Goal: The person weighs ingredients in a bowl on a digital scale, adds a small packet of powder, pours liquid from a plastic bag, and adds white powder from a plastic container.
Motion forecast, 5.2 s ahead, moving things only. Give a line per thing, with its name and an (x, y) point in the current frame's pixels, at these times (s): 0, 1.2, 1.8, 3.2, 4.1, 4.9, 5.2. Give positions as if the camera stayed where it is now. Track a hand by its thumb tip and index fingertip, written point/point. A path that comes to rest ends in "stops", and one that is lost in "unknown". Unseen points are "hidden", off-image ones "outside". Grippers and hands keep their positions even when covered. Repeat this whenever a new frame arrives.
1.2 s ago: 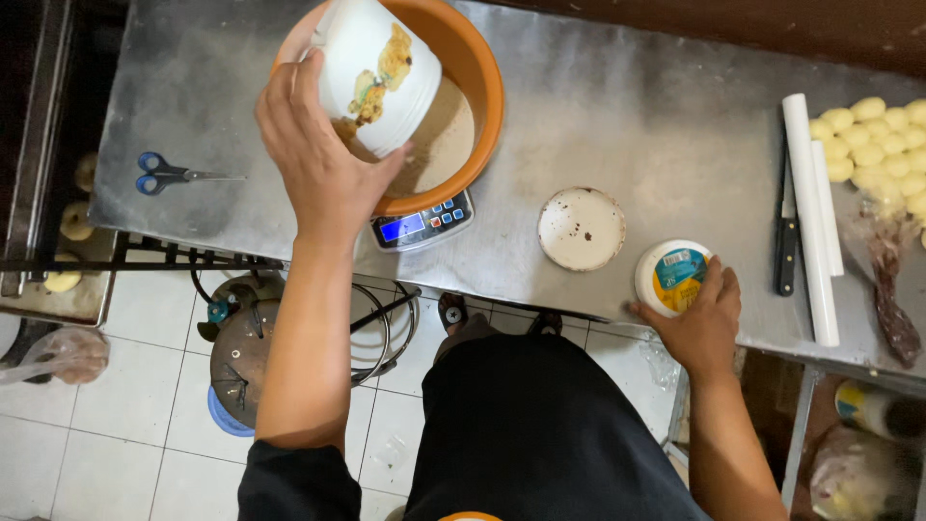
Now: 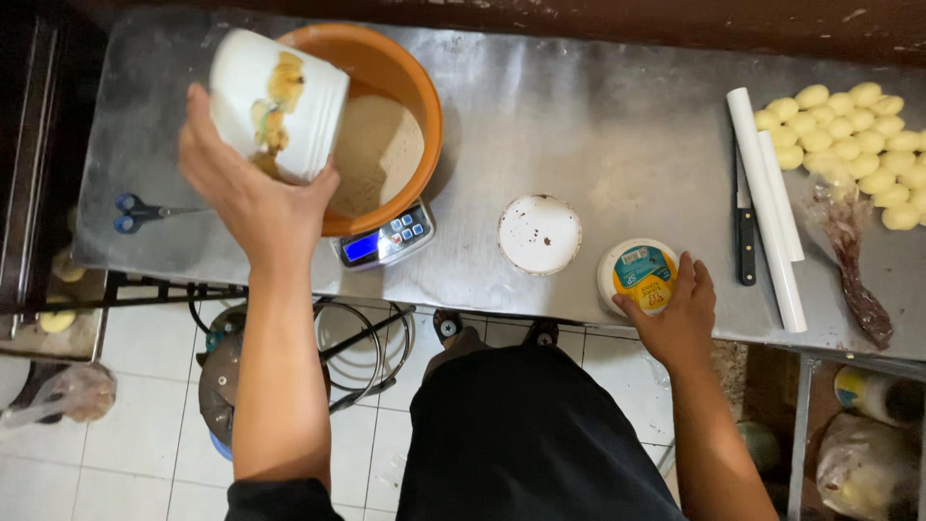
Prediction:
white plastic mug with yellow picture: (279, 106) (632, 266) (675, 258) hidden hidden hidden hidden
round white lid with teal and yellow label: (639, 278) (707, 300) hidden hidden hidden hidden hidden
left hand: (330, 176)/(196, 113) (608, 280)/(568, 262) (654, 274)/(608, 263) (901, 497)/outside outside outside unknown
right hand: (621, 308)/(689, 265) (743, 306)/(724, 279) (678, 342)/(681, 329) outside outside outside outside

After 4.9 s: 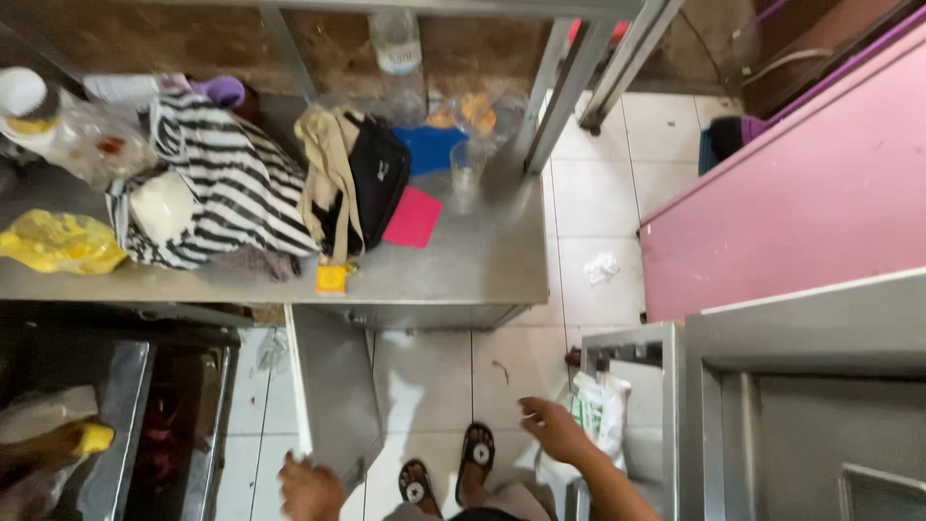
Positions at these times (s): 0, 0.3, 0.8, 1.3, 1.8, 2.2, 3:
right hand: (524, 428)/(521, 411) (591, 290)/(585, 294) outside outside outside outside outside

